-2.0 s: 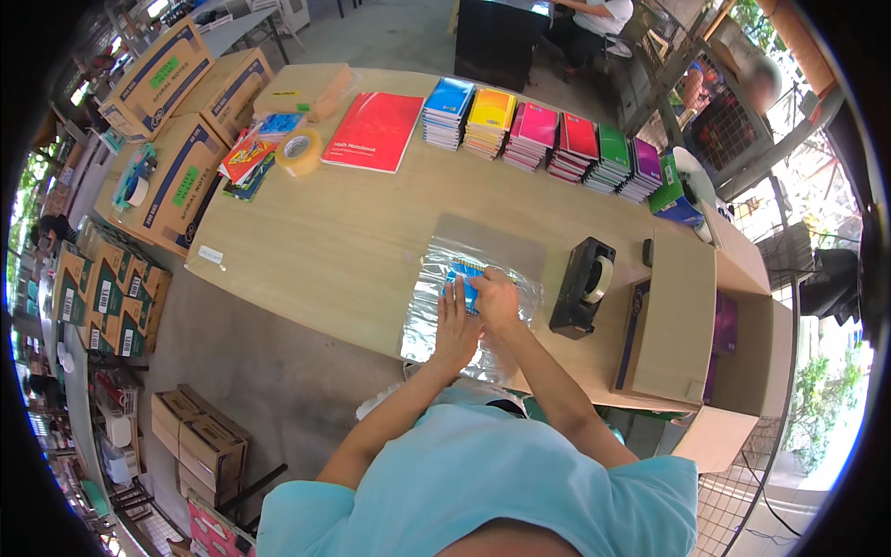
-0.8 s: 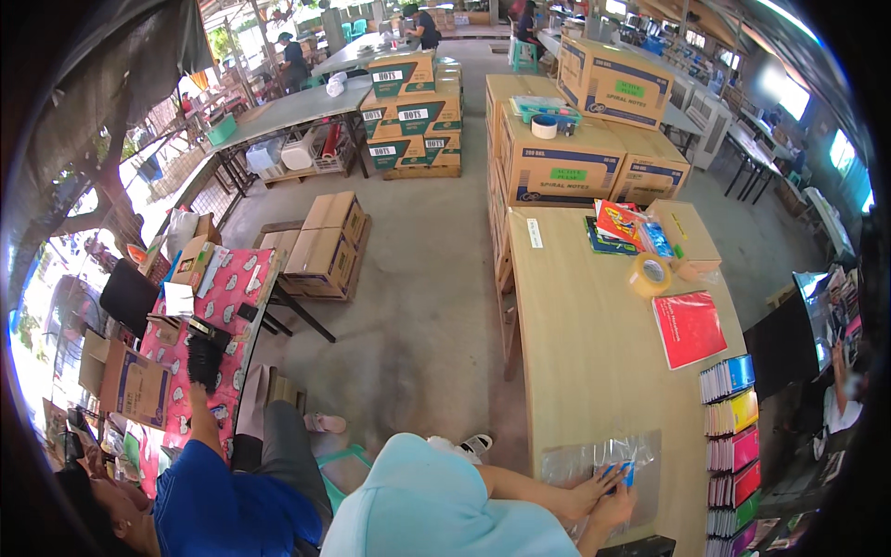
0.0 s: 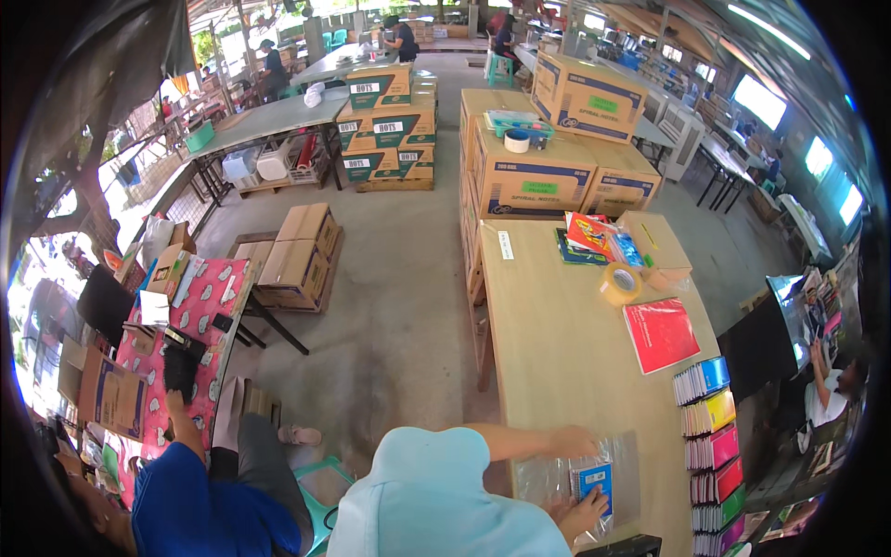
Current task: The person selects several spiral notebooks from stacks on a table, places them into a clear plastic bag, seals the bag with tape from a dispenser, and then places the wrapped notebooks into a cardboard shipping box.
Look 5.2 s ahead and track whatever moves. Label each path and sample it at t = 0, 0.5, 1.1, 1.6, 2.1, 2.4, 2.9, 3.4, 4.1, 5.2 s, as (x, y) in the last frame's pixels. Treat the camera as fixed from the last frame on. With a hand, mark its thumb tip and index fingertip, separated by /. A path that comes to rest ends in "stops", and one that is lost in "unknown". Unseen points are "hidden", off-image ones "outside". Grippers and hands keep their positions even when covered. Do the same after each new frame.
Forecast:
left hand: (585, 460)/(592, 459) (591, 488)/(592, 486) (566, 483)/(588, 480) (572, 481)/(594, 479) (574, 485)/(594, 482) (572, 489)/(600, 479) (571, 505)/(580, 487) (560, 499)/(600, 464) (561, 510)/(588, 489) (560, 493)/(590, 509)
right hand: (575, 499)/(602, 487) (579, 501)/(597, 495) outside outside (592, 493)/(610, 503) (583, 503)/(608, 516) (578, 499)/(612, 481) (568, 500)/(608, 500) (586, 534)/(611, 521) (588, 507)/(632, 487)

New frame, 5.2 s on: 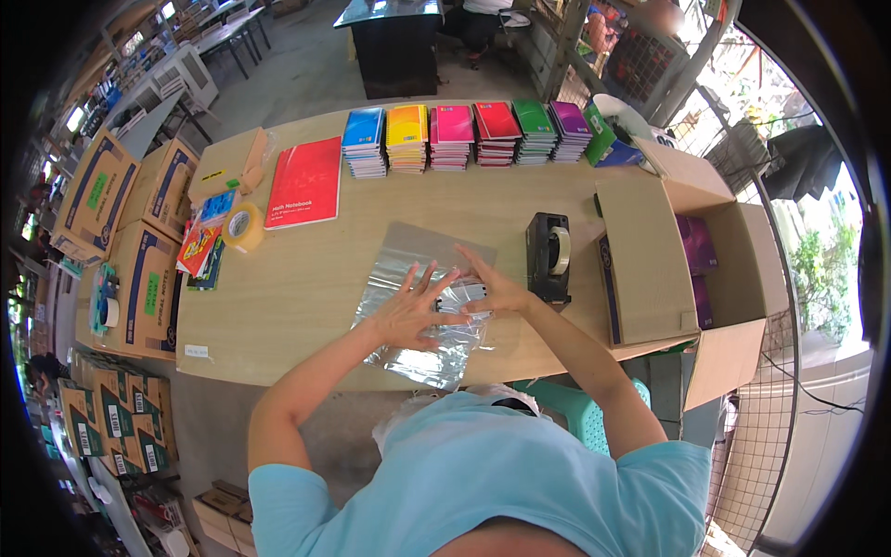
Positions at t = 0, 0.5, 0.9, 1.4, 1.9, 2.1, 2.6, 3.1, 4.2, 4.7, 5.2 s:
plastic-wrapped bundle of spiral notebooks: (461, 297) (457, 299) (454, 299) (458, 300) (453, 297) (453, 302) (464, 302) (463, 302) (475, 299) (453, 316) (447, 317)
left hand: (439, 346)/(465, 315) (456, 325)/(464, 302) (467, 333)/(451, 309) (465, 313)/(454, 309) (455, 308)/(429, 276) (456, 313)/(449, 294) (458, 312)/(457, 306) (463, 311)/(459, 312) (465, 322)/(444, 257) (422, 327)/(425, 286) (459, 346)/(439, 297)
right hand: (465, 313)/(453, 257) (461, 307)/(454, 239) (458, 310)/(451, 241) (472, 300)/(475, 237) (466, 305)/(461, 259) (468, 317)/(460, 305) (558, 279)/(555, 287) (547, 311)/(543, 317) (496, 327)/(479, 302) (484, 333)/(468, 297) (448, 353)/(452, 288)

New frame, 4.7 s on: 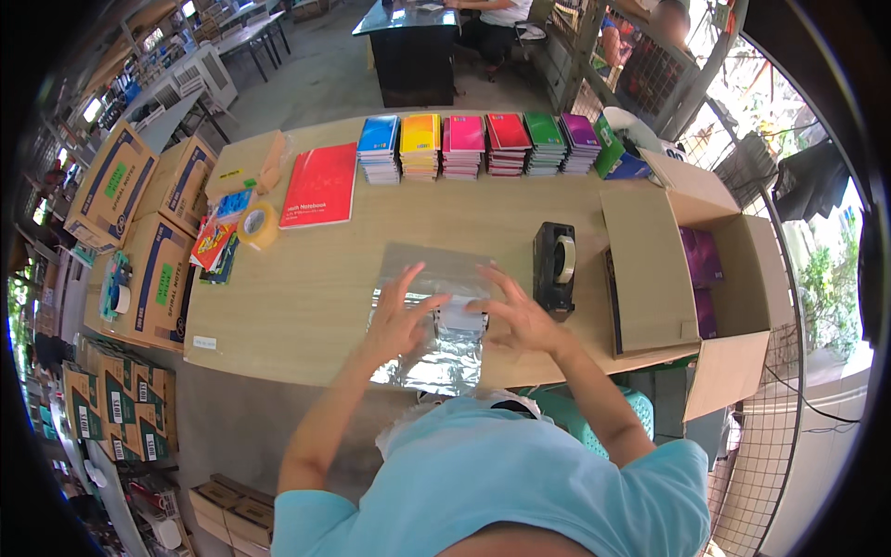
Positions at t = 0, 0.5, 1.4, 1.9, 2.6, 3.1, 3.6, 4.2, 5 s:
left hand: (430, 327)/(435, 287) (465, 349)/(448, 299) (447, 353)/(450, 326) (434, 366)/(466, 329) (453, 360)/(469, 335) (457, 333)/(448, 326) (458, 320)/(434, 293) (454, 323)/(452, 317) (462, 321)/(455, 327)
right hand: (489, 336)/(476, 299) (454, 355)/(462, 292) (488, 330)/(477, 335) (473, 313)/(472, 307) (451, 325)/(438, 309) (453, 313)/(453, 265) (460, 299)/(455, 282) (485, 338)/(481, 318) (558, 329)/(554, 329)

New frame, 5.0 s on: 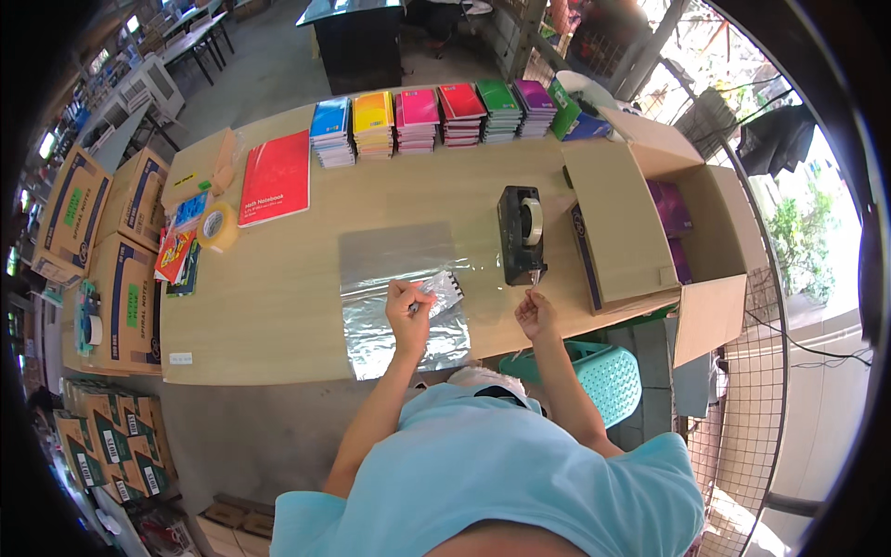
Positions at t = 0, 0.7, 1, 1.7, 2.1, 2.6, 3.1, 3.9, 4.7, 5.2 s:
plastic-wrapped bundle of spiral notebooks: (436, 294) (437, 294) (439, 298) (433, 292) (481, 293) (693, 238) (669, 260) (680, 251) (669, 218) (669, 218)
left hand: (435, 295)/(429, 301) (435, 299)/(429, 303) (434, 302)/(432, 300) (434, 316)/(424, 262) (438, 335)/(395, 282) (428, 342)/(412, 294) (429, 351)/(409, 298) (445, 349)/(419, 299) (313, 132)/(299, 130) (317, 144)/(303, 141)
right hand: (532, 291)/(528, 292) (478, 275)/(476, 288) (446, 304)/(455, 314) (447, 307)/(463, 306) (507, 317)/(512, 266) (699, 241)/(692, 241) (668, 263)/(667, 256) (672, 253)/(676, 251) (335, 132)/(343, 130) (333, 117)/(345, 108)

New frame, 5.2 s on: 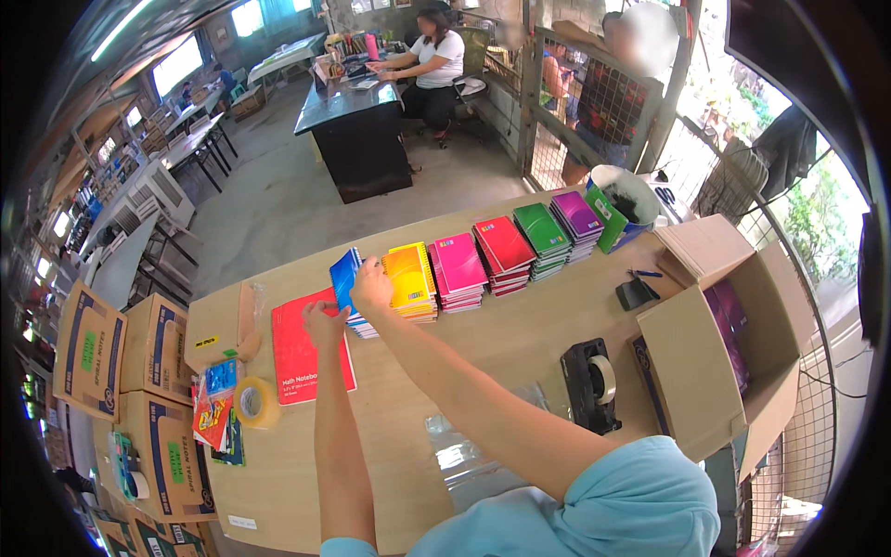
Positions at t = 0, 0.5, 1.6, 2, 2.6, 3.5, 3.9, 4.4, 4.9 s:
bunch of assorted color spiral notebooks: (348, 280) (371, 320) (399, 353) (430, 344) (462, 328) (444, 357) (437, 360) (465, 352) (491, 378)
left hand: (348, 310)/(332, 306) (355, 318)/(361, 306) (362, 351)/(376, 330) (410, 345)/(420, 334) (426, 327)/(443, 311) (433, 356)/(434, 347) (428, 359)/(425, 348) (463, 348)/(459, 336) (466, 365)/(477, 358)
right hand: (362, 281)/(372, 267) (419, 260)/(438, 249) (386, 285)/(403, 261) (551, 221)/(555, 219) (487, 310)/(501, 295) (479, 259)/(472, 233) (488, 287)/(476, 269) (519, 264)/(509, 251) (506, 351)/(492, 357)

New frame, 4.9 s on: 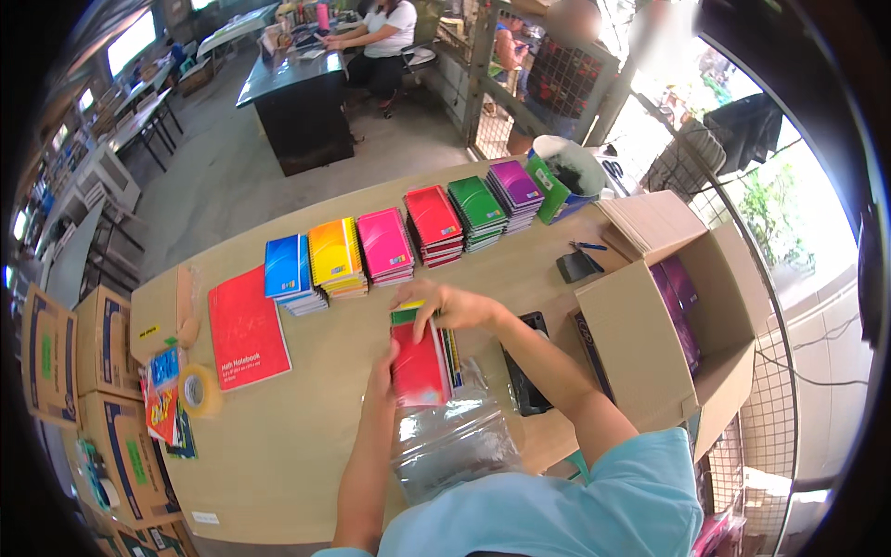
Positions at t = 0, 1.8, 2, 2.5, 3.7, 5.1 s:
bunch of assorted color spiral notebooks: (422, 356) (475, 476) (459, 439) (446, 421) (461, 435) (448, 431)
left hand: (396, 342)/(409, 335) (461, 504)/(494, 493) (442, 488)/(402, 414) (453, 456)/(427, 401) (502, 490)/(473, 429) (410, 470)/(373, 432)
right hand: (435, 328)/(420, 335) (501, 463)/(457, 463) (477, 470)/(464, 417) (454, 453)/(469, 394) (448, 462)/(462, 413) (427, 444)/(422, 407)

